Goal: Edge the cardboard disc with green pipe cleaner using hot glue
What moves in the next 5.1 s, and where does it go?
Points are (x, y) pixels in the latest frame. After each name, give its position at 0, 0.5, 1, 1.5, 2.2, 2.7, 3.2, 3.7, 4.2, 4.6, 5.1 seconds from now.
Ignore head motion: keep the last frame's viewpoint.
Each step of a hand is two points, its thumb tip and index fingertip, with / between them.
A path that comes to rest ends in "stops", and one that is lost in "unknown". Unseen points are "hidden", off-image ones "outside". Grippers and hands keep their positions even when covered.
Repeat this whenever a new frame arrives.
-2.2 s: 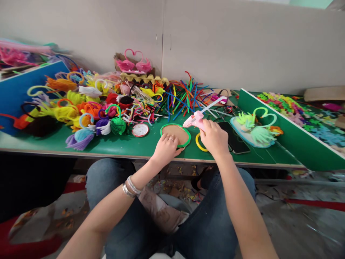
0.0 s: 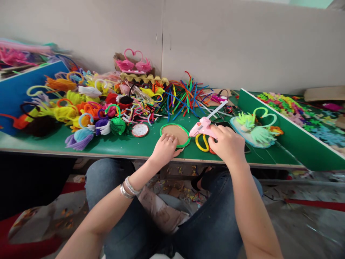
pink hot glue gun: (203, 127) (204, 124) (203, 127) (202, 128) (198, 128) (188, 129) (194, 131) (193, 130) (196, 131) (195, 131) (204, 129)
left hand: (182, 149)/(177, 141) (181, 149)/(177, 140) (181, 151)/(176, 140) (178, 152)/(175, 138) (175, 151)/(172, 134) stops
right hand: (213, 136)/(209, 129) (208, 134)/(210, 126) (213, 136)/(209, 130) (214, 137)/(210, 134) (200, 140)/(203, 131) (192, 139)/(193, 133) (203, 139)/(199, 134) (200, 139)/(199, 132) (205, 139)/(201, 134) (203, 140)/(201, 136) (215, 136)/(209, 131)

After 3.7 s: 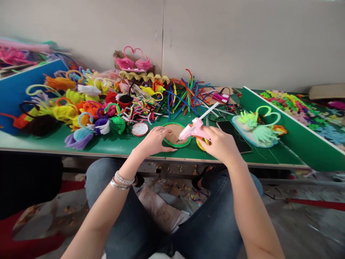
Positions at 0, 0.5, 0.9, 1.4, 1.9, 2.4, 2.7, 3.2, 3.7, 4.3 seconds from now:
pink hot glue gun: (194, 129) (195, 130) (195, 130) (204, 128) (207, 123) (220, 115) (210, 120) (198, 116) stops
right hand: (201, 138)/(200, 131) (206, 138)/(202, 133) (204, 139)/(202, 135) (217, 135)/(210, 130) (211, 134)/(215, 125) (215, 122)/(220, 125) (207, 125)/(215, 124) (198, 102)/(201, 100) (179, 102)/(177, 102) (183, 84)/(181, 82)

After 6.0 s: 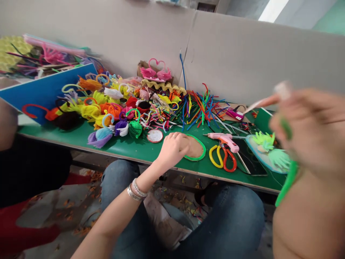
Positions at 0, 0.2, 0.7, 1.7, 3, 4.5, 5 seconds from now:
cardboard disc with green rim: (190, 147) (191, 148) (192, 149) (189, 146) (186, 141) (188, 157) (189, 156)
green pipe cleaner: (290, 175) (236, 181) (222, 163) (210, 145) (225, 147) (238, 158) (238, 158)
left hand: (191, 143)/(188, 140) (186, 133)/(188, 143) (191, 141)/(183, 149) (183, 143)/(174, 132) (180, 137)/(180, 136) (186, 149)/(183, 144) (186, 150)/(183, 144)
right hand: (249, 114)/(232, 120) (194, 146)/(191, 152) (185, 149)/(189, 154) (207, 143)/(205, 145) (216, 141)/(214, 142) (202, 147)/(203, 149) (202, 147)/(204, 149)

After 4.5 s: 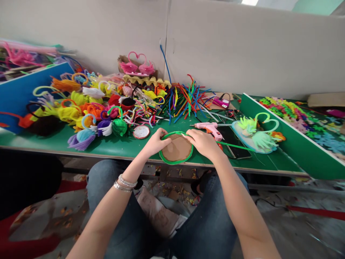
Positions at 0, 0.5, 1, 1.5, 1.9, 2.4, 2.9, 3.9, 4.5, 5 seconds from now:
cardboard disc with green rim: (176, 148) (176, 148) (177, 149) (177, 149) (176, 149) (175, 147) (175, 149) (174, 153) (174, 154) (175, 160)
green pipe cleaner: (219, 142) (219, 142) (219, 141) (217, 142) (221, 146) (216, 145) (216, 146) (220, 150) (221, 152) (224, 154)
left hand: (171, 140)/(167, 136) (170, 141)/(167, 136) (170, 141)/(168, 136) (170, 142)/(167, 137) (170, 141)/(165, 136) (168, 139)/(164, 135) (169, 140)/(166, 136) (173, 139)/(172, 138) (172, 141)/(171, 141) (171, 146)/(173, 144)
right hand: (186, 136)/(187, 139) (185, 136)/(188, 138) (185, 136)/(188, 138) (183, 136)/(187, 137) (186, 135)/(191, 135) (189, 133)/(190, 129) (185, 137)/(185, 137) (184, 140)/(182, 140) (183, 140)/(182, 140) (181, 144)/(180, 143)

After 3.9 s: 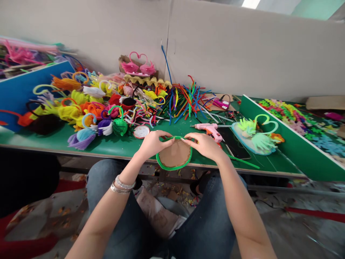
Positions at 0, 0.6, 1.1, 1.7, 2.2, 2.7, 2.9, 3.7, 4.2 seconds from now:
cardboard disc with green rim: (174, 153) (175, 155) (175, 160) (175, 161) (173, 154) (172, 154) (174, 154) (176, 154) (177, 147)
green pipe cleaner: (220, 151) (222, 153) (224, 155) (224, 154) (201, 141) (199, 142) (198, 142) (187, 139) (188, 134)
left hand: (174, 140)/(173, 139) (173, 142)/(172, 142) (172, 147)/(173, 144) (172, 148)/(172, 147) (170, 142)/(170, 140) (171, 142)/(170, 139) (171, 142)/(171, 139) (173, 143)/(174, 140) (171, 136)/(171, 134)
right hand: (184, 140)/(183, 140) (183, 141)/(182, 140) (182, 145)/(180, 144) (181, 146)/(180, 146) (188, 141)/(191, 140) (187, 143)/(192, 144) (187, 141)/(192, 144) (185, 139)/(192, 144) (190, 136)/(195, 140)

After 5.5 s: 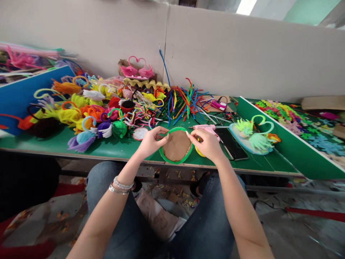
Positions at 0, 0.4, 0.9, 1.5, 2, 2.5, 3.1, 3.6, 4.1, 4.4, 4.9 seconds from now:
cardboard disc with green rim: (176, 145) (176, 146) (176, 143) (176, 141) (177, 140) (180, 142) (181, 143) (179, 148) (176, 153) stops
green pipe cleaner: (185, 130) (185, 131) (184, 127) (183, 125) (183, 124) (183, 124) (183, 125) (181, 132) (178, 136) stops
left hand: (169, 137)/(169, 134) (170, 137)/(170, 134) (168, 134)/(167, 132) (167, 132)/(167, 130) (167, 131)/(166, 130) (161, 128)/(168, 131) (169, 137)/(170, 134) (171, 140)/(170, 133) stops
right hand: (189, 135)/(193, 141) (187, 135)/(193, 143) (189, 134)/(197, 142) (190, 133)/(197, 143) (190, 132)/(196, 138) (191, 132)/(190, 133) (191, 133)/(191, 134) (187, 136)/(187, 138) (183, 140)/(183, 142) stops

